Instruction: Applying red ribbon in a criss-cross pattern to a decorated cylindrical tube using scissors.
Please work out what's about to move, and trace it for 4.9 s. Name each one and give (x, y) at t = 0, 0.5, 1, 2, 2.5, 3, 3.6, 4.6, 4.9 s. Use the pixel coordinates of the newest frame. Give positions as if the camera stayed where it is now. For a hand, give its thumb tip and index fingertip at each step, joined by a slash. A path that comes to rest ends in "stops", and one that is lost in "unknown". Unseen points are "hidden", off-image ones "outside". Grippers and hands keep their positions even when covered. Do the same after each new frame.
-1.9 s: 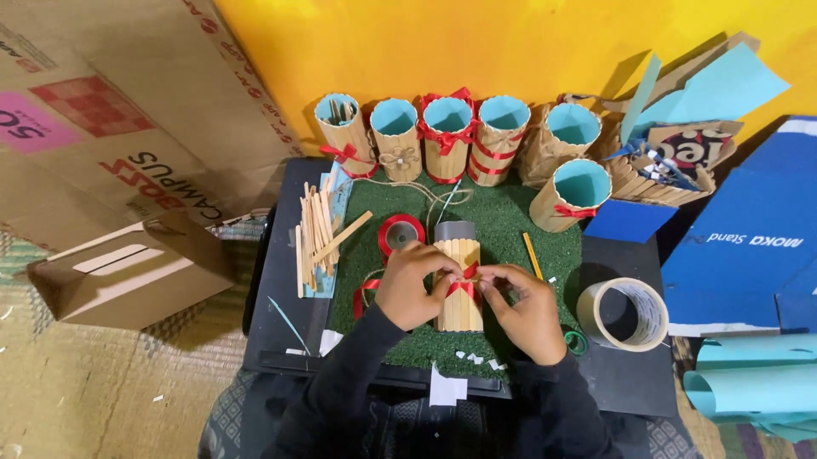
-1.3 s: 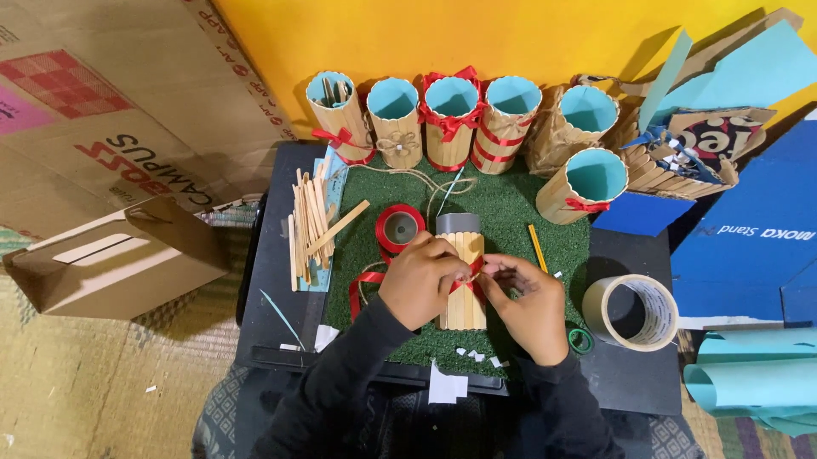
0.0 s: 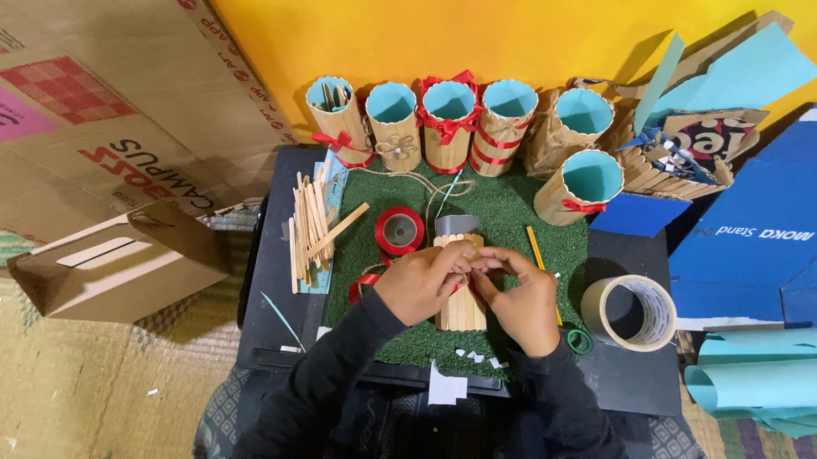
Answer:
short piece of jute twine: (470, 264) (463, 260) (464, 266) (474, 276) (468, 278) (466, 276) (471, 272) (462, 270) (448, 269)
left hand: (459, 274)/(468, 256) (461, 276)/(467, 250) (458, 269)/(468, 258) (465, 269)/(472, 261) (458, 276)/(464, 269) (430, 285)/(464, 267) (428, 282)/(462, 264) (462, 274)/(480, 239) (449, 275)/(446, 242)
right hand: (474, 274)/(479, 253) (474, 277)/(479, 255) (473, 282)/(482, 260) (495, 288)/(504, 270) (481, 289)/(481, 273) (530, 274)/(528, 248) (511, 282)/(510, 251) (560, 295)/(564, 269) (567, 310)/(568, 282)

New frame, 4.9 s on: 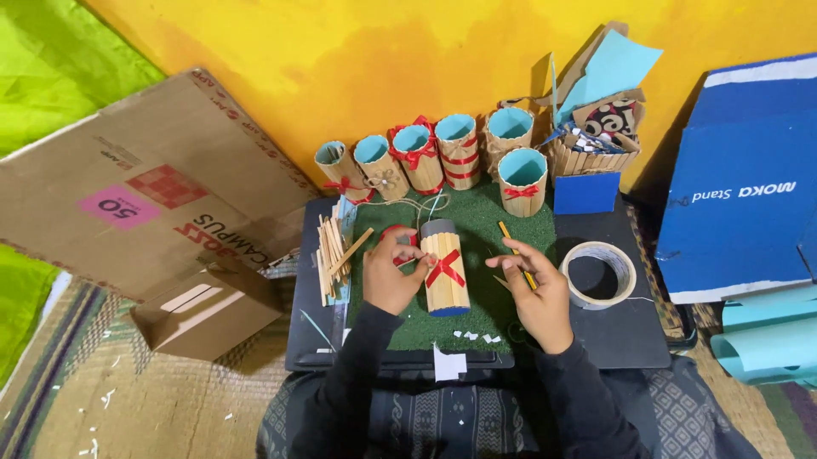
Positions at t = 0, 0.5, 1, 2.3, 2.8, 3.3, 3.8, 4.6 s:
short piece of jute twine: (423, 258) (430, 264) (453, 291) (438, 284) (432, 274) (438, 271) (432, 272) (420, 272)
left hand: (425, 264)/(415, 236) (440, 268)/(429, 252) (445, 296)/(446, 289) (444, 286)/(443, 280) (440, 277)/(427, 273) (442, 276)/(438, 274) (423, 295)/(437, 282) (407, 314)/(399, 291)
right hand: (506, 265)/(500, 242) (502, 278)/(499, 254) (469, 291)/(463, 285) (447, 295)/(454, 280) (459, 290)/(453, 281) (447, 295)/(439, 277) (444, 291)/(441, 275) (436, 298)/(432, 274)

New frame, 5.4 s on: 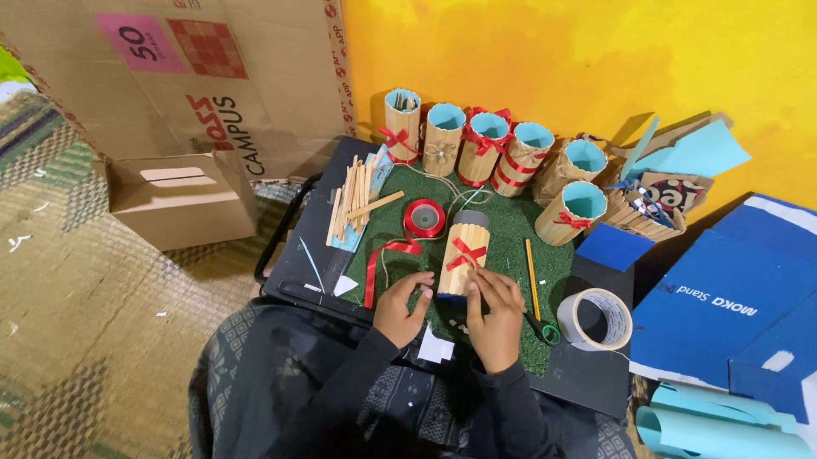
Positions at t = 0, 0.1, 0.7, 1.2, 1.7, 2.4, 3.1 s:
short piece of jute twine: (470, 259) (469, 259) (505, 247) (504, 254) stops
left hand: (429, 290)/(432, 272) (428, 292)/(431, 274) (426, 294)/(431, 279) (427, 295)/(434, 285) (392, 284)/(399, 270) (366, 289)/(351, 275) (376, 281)/(373, 266)
right hand: (471, 283)/(468, 270) (474, 281)/(471, 270) (502, 280)/(506, 265) (508, 278)/(512, 263) (493, 286)/(512, 261) (478, 303)/(487, 285) (546, 298)/(553, 286)

